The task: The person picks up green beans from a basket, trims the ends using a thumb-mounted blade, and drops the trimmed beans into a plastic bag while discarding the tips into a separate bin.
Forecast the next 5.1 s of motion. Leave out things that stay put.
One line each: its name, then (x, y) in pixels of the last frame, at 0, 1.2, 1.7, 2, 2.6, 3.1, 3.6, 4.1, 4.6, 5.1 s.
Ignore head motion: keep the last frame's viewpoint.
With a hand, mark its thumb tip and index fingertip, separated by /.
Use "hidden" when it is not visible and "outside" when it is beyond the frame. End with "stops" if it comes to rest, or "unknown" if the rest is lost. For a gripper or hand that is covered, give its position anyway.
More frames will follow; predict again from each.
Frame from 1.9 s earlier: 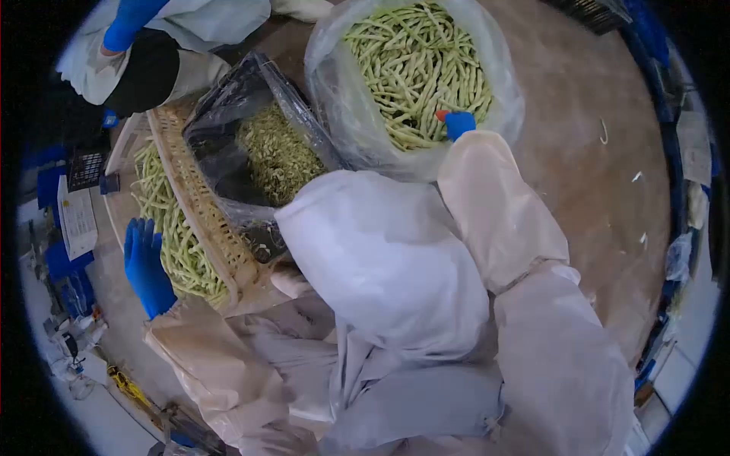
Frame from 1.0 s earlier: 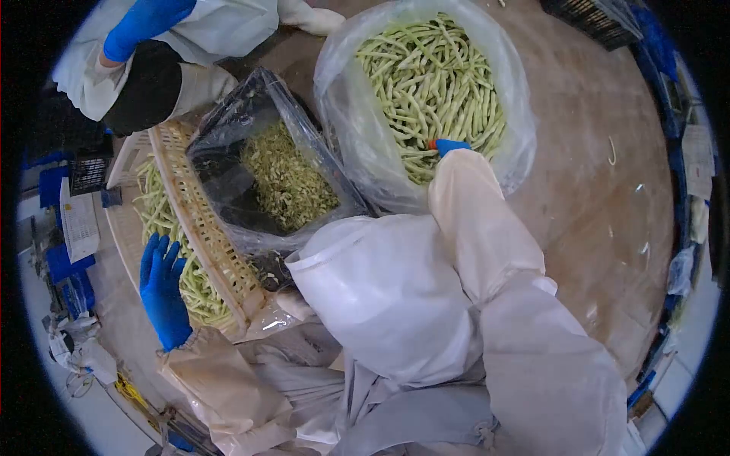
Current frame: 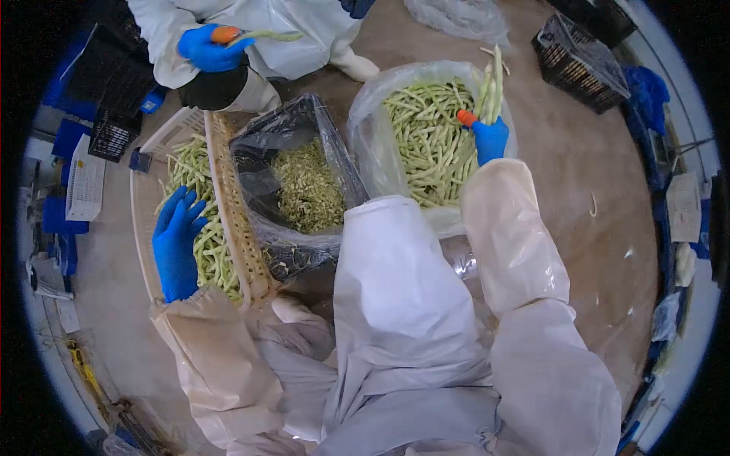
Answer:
bunch of green beans: (489, 100) (216, 197) (246, 213) (261, 210) (250, 223) (244, 232) (221, 228) (186, 233) (210, 220) (212, 219)
left hand: (182, 205)/(184, 190) (242, 234)/(243, 208) (270, 240)/(273, 214) (271, 248)/(272, 244) (224, 199)/(246, 187) (235, 212)/(243, 201) (235, 221)/(231, 203) (202, 224)/(193, 204) (219, 216)/(201, 208) (227, 219)/(213, 204)
right hand: (464, 114)/(473, 107) (193, 216)/(205, 194) (207, 164)/(211, 156) (270, 85)/(269, 105) (217, 175)/(237, 186) (235, 196)/(240, 195) (216, 189)/(218, 183) (224, 149)/(224, 149) (242, 194)/(236, 186) (222, 183)/(219, 187)

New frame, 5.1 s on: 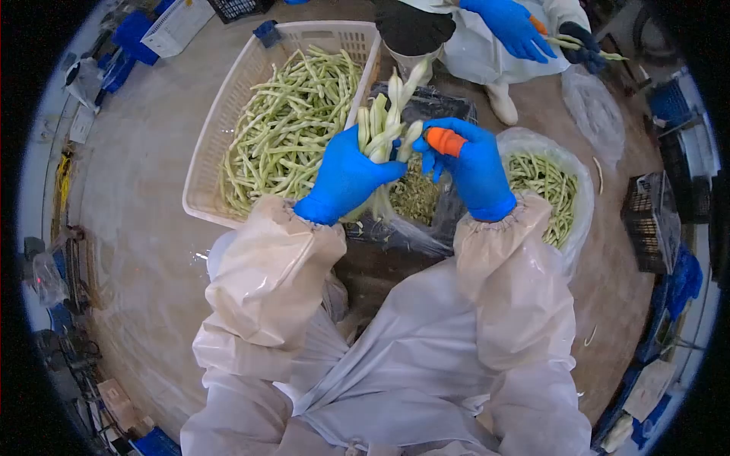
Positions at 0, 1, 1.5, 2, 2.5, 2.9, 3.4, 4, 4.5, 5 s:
bunch of green beans: (376, 150) (307, 117) (383, 155) (220, 110) (323, 133) (385, 167) (335, 143) (362, 143) (375, 151) (297, 124)
left hand: (397, 163)/(386, 138) (327, 103)/(324, 88) (403, 171)/(399, 132) (219, 93)/(220, 89) (346, 133)/(350, 106) (396, 200)/(408, 166) (360, 131)/(365, 130) (382, 151)/(372, 134) (387, 160)/(385, 142) (285, 92)/(299, 83)
right hand: (433, 135)/(421, 134) (407, 155)/(395, 157) (405, 170)/(399, 156) (453, 137)/(446, 132) (444, 128)/(443, 109) (465, 115)/(453, 108) (490, 112)/(477, 105) (449, 143)/(438, 133) (451, 132)/(445, 126) (436, 153)/(430, 139)

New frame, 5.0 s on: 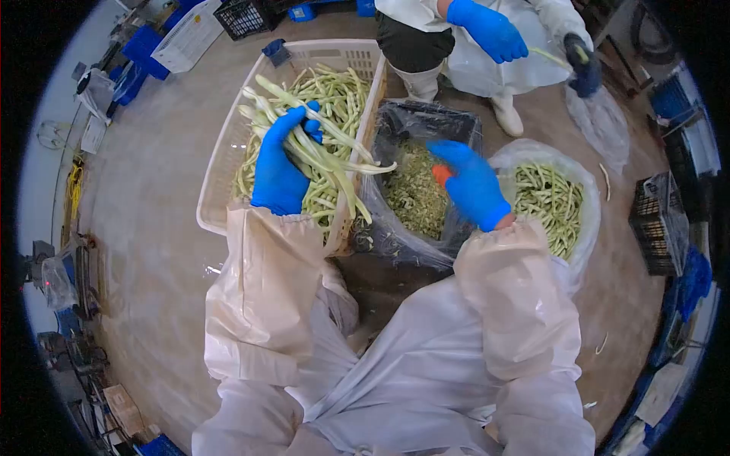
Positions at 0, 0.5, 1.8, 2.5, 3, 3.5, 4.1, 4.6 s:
bunch of green beans: (308, 142) (318, 146) (369, 150) (350, 168) (371, 182) (385, 172) (325, 144) (332, 147)
left hand: (296, 112)/(309, 104) (311, 116)/(325, 108) (397, 159)/(386, 143) (380, 161)/(385, 149) (399, 178)/(403, 170) (416, 193)/(412, 170) (338, 127)/(342, 115) (354, 133)/(354, 121)
right hand: (441, 168)/(435, 154) (411, 176)/(401, 168) (427, 162)/(420, 156) (438, 145)/(432, 133) (437, 157)/(420, 149) (441, 156)/(426, 150) (415, 178)/(403, 172) (423, 165)/(421, 160)

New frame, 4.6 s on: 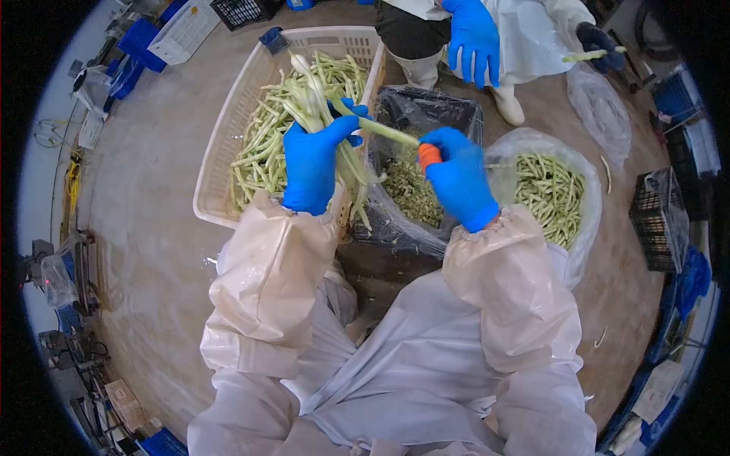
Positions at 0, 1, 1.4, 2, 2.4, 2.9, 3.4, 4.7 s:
bunch of green beans: (328, 131) (343, 154) (386, 178) (358, 170) (389, 168) (352, 146) (330, 137) (328, 152)
left hand: (351, 116)/(351, 105) (352, 112)/(365, 126) (417, 176)/(416, 182) (380, 138)/(395, 150) (413, 183)/(408, 160) (366, 124)/(367, 117) (338, 109)/(341, 103) (343, 112)/(357, 109)
right hand: (422, 150)/(421, 145) (435, 136)/(431, 114) (453, 131)/(440, 114) (448, 138)/(437, 123) (455, 146)/(452, 137) (416, 188)/(408, 180) (405, 164)/(398, 155) (428, 141)/(426, 123)

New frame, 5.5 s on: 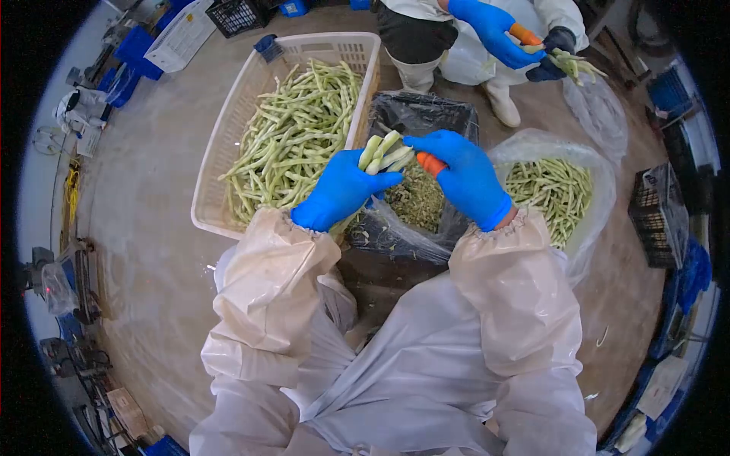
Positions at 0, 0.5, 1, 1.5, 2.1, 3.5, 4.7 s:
bunch of green beans: (371, 169) (372, 166) (267, 142) (293, 142) (240, 133) (356, 157) (274, 130)
left hand: (396, 178)/(390, 167) (400, 165)/(399, 162) (224, 108)/(232, 99) (260, 107)/(268, 99) (257, 99)/(256, 90) (385, 161)/(387, 145) (226, 104)/(238, 84)
right hand: (425, 160)/(415, 146) (429, 152)/(418, 152) (454, 144)/(449, 127) (369, 195)/(354, 191) (448, 145)/(442, 137) (430, 140)/(425, 116) (458, 154)/(459, 139)

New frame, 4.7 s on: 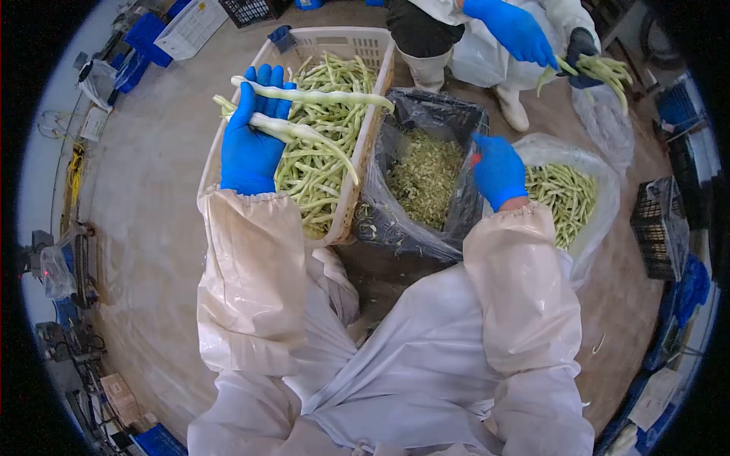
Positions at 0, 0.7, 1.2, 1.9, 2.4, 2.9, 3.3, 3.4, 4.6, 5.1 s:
bunch of green beans: (291, 116) (313, 109) (404, 165) (373, 152) (361, 144) (381, 148) (367, 148) (365, 147) (374, 172) (386, 169)
left hand: (244, 87)/(257, 69) (327, 99)/(302, 67) (403, 165)/(417, 142) (413, 147)/(406, 134) (404, 132)/(403, 126) (424, 151)/(419, 136) (406, 138)/(406, 123) (406, 137)/(407, 123) (403, 155)/(411, 140) (410, 148)/(416, 145)
right hand: (471, 152)/(472, 138) (443, 151)/(440, 140) (423, 168)/(423, 159) (429, 144)/(419, 143) (419, 160)/(414, 155) (442, 147)/(434, 145) (425, 163)/(423, 155) (423, 165)/(419, 156) (458, 141)/(456, 126) (455, 138)/(447, 133)

